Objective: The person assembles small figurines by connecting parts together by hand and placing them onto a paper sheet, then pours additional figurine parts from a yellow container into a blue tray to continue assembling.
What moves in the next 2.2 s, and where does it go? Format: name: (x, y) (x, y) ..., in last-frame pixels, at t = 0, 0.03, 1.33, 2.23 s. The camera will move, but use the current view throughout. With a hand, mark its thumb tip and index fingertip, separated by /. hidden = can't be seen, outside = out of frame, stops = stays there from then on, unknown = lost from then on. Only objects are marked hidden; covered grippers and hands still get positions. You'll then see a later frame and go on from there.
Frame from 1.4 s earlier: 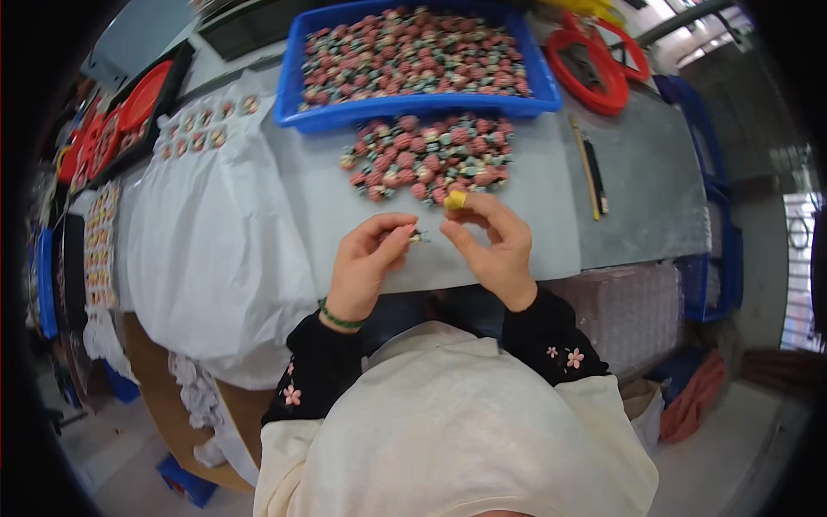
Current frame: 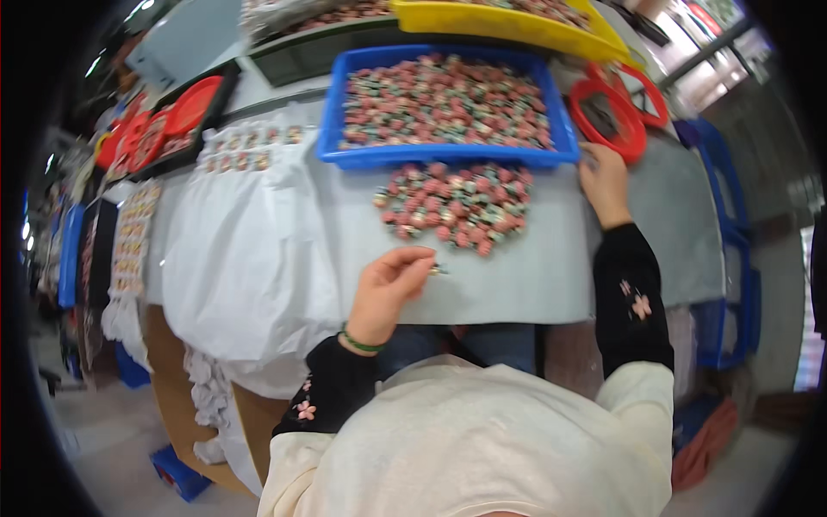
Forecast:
left hand: (423, 266)/(429, 254) (423, 264)/(430, 254) (421, 262)/(423, 238) (433, 274)/(427, 235)
right hand: (583, 157)/(583, 143) (581, 158)/(582, 145) (445, 267)/(456, 239) (440, 258)/(442, 245)

